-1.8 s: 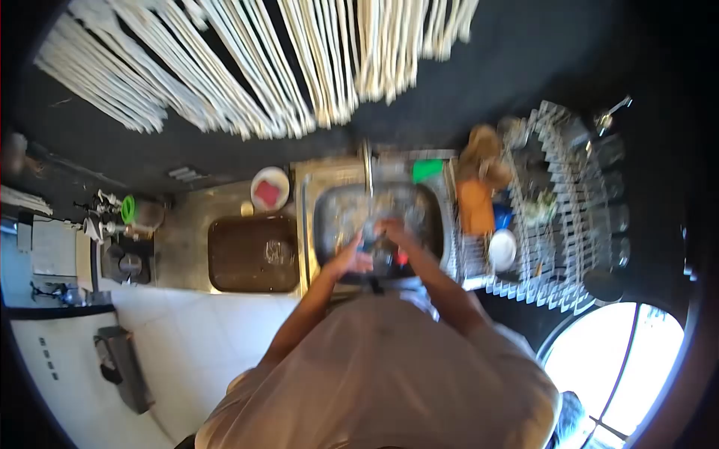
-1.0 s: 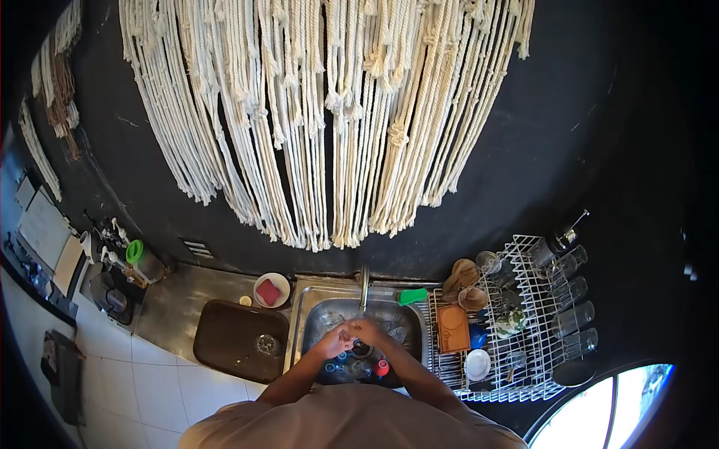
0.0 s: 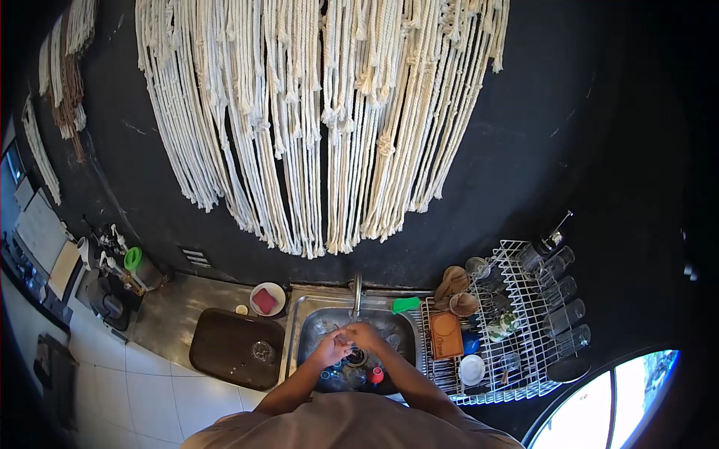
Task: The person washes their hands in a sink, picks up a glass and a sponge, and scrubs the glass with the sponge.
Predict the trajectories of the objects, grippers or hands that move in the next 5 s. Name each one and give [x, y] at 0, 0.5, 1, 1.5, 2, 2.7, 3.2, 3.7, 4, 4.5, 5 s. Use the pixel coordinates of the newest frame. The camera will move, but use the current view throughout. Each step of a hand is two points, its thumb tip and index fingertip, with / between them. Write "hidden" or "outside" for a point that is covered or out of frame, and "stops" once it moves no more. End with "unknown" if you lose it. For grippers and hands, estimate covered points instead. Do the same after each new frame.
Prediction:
clear drinking glass: [345, 340] [345, 341] [345, 340] [343, 341] [342, 340] [342, 341] [348, 348] [372, 373] [383, 373] [377, 379] [361, 330]
left hand: [339, 326]/[353, 331] [340, 329]/[350, 337] [338, 326]/[350, 335] [338, 329]/[348, 338] [336, 327]/[346, 336] [337, 328]/[343, 337] [352, 351]/[344, 343] [363, 357]/[362, 360] [369, 362]/[370, 369] [355, 375]/[349, 379] [337, 380]/[339, 380]
right hand: [343, 335]/[343, 336] [345, 338]/[347, 340] [343, 333]/[346, 333] [340, 335]/[346, 335] [344, 335]/[342, 333] [343, 336]/[341, 333] [347, 362]/[356, 337] [374, 373]/[378, 364] [394, 367]/[391, 359] [372, 379]/[379, 372] [353, 332]/[355, 321]

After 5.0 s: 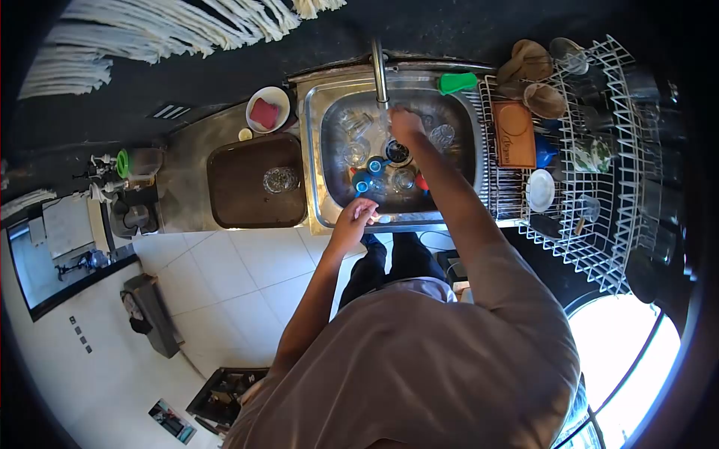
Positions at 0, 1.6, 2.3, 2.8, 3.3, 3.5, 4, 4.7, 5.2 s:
clear drinking glass: [401, 119] [426, 116] [390, 120] hidden hidden hidden hidden hidden hidden
clear drinking glass: [356, 123] [356, 123] [353, 119] [384, 144] [378, 161] [375, 162] [376, 149] stops
left hand: [373, 207]/[376, 206] [357, 203]/[361, 204] [340, 208]/[344, 209] [356, 146]/[377, 157] [371, 144]/[384, 149] [370, 144]/[384, 153] [365, 133]/[382, 141] [363, 143]/[379, 144] [372, 137]/[386, 144]
right hand: [389, 125]/[390, 110] [417, 118]/[416, 107] [346, 130]/[356, 110] [383, 149]/[385, 152] [378, 167]/[382, 151] [376, 160]/[380, 159] [378, 151]/[382, 146] [384, 163]/[381, 159] [380, 153]/[382, 150]

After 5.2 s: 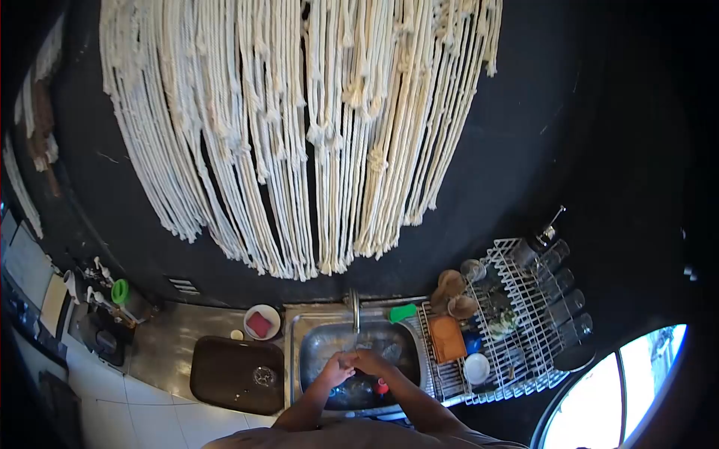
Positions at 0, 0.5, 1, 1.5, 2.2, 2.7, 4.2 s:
left hand: [344, 352]/[353, 357] [345, 349]/[354, 354] [344, 346]/[348, 353] [336, 346]/[348, 352] [340, 345]/[350, 354] [341, 342]/[350, 346] [341, 337]/[353, 342]
right hand: [349, 364]/[349, 362] [348, 359]/[345, 356] [338, 353]/[334, 353] [338, 357]/[336, 356] [344, 359]/[340, 354] [343, 359]/[339, 357] [351, 352]/[350, 354]

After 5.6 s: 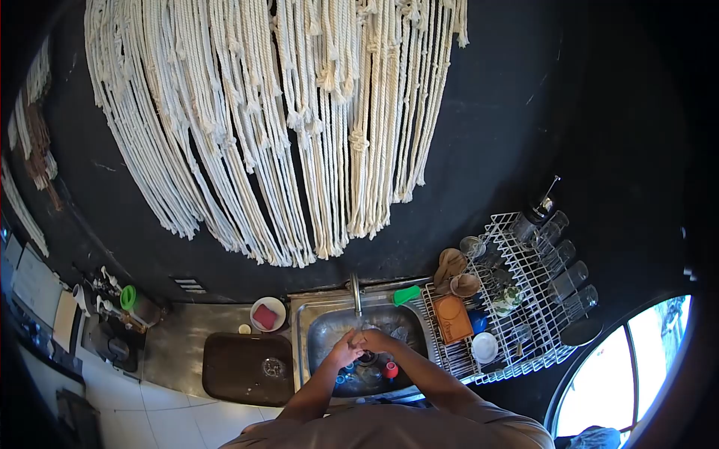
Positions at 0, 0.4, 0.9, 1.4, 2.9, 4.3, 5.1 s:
clear drinking glass: [356, 342] [377, 349] [384, 359] [337, 335] hidden [336, 336] [336, 336]
left hand: [352, 332]/[363, 335] [376, 344]/[365, 339] [389, 359]/[381, 352] [343, 372]/[345, 372] [364, 307]/[352, 301] [399, 374]/[389, 374] [380, 386]/[381, 387]
right hand: [356, 347]/[357, 342] [384, 360]/[390, 341] [388, 367]/[387, 346] [333, 342]/[335, 325] [367, 298]/[368, 286] [430, 370]/[418, 360] [401, 381]/[396, 379]

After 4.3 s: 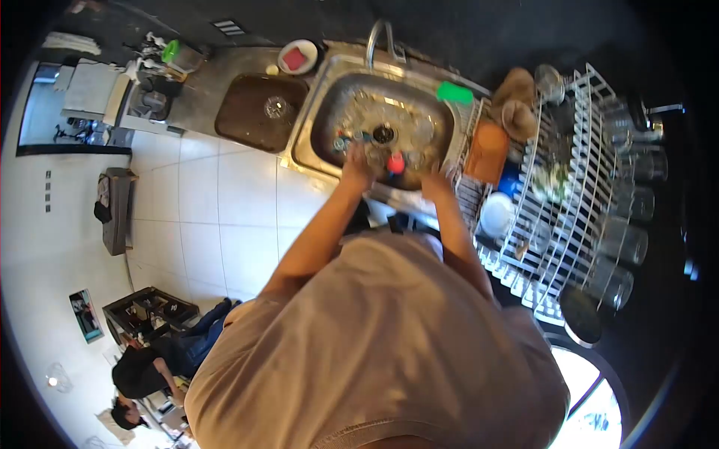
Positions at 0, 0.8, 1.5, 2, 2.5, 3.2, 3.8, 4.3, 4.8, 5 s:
left hand: [386, 164]/[378, 159] [359, 165]/[361, 168] [318, 152]/[327, 146] [342, 162]/[338, 162] [406, 172]/[410, 161] [403, 142]/[435, 151] [368, 122]/[389, 153] [333, 104]/[355, 135] [325, 111]/[341, 92] [325, 153]/[351, 110]
right hand: [425, 186]/[420, 166] [381, 171]/[380, 168] [290, 166]/[299, 137] [305, 176]/[315, 145] [370, 177]/[377, 148] [385, 181]/[388, 150] [331, 163]/[343, 134] [281, 133]/[307, 103] [339, 120]/[353, 116] [336, 118]/[334, 103]

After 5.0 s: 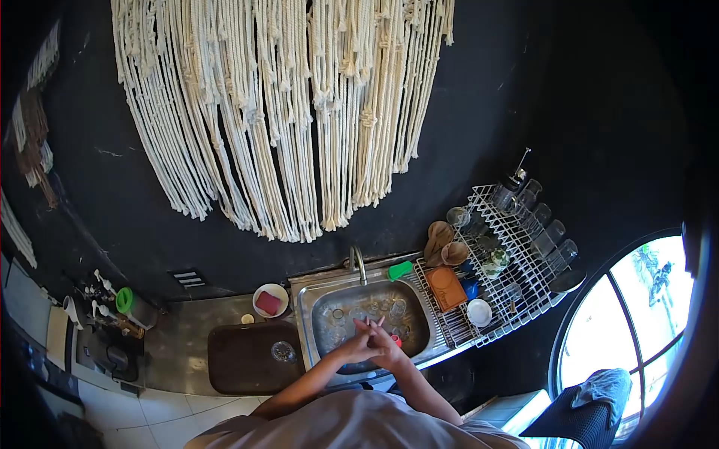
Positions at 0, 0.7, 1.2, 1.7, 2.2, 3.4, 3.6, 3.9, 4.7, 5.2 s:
left hand: [389, 351]/[378, 317] [392, 335]/[381, 311] [391, 342]/[384, 314] [369, 322]/[357, 316] [357, 331]/[366, 331] [358, 330]/[357, 330] [358, 330]/[357, 331] [381, 321]/[382, 317] [418, 327]/[397, 321] [416, 334]/[411, 325]
right hand: [377, 327]/[359, 320] [363, 318]/[357, 312] [356, 332]/[361, 318] [357, 338]/[359, 324] [365, 343]/[359, 334] [358, 341]/[358, 333] [365, 338]/[366, 333] [385, 328]/[393, 316] [417, 316]/[414, 319] [414, 325]/[411, 324]

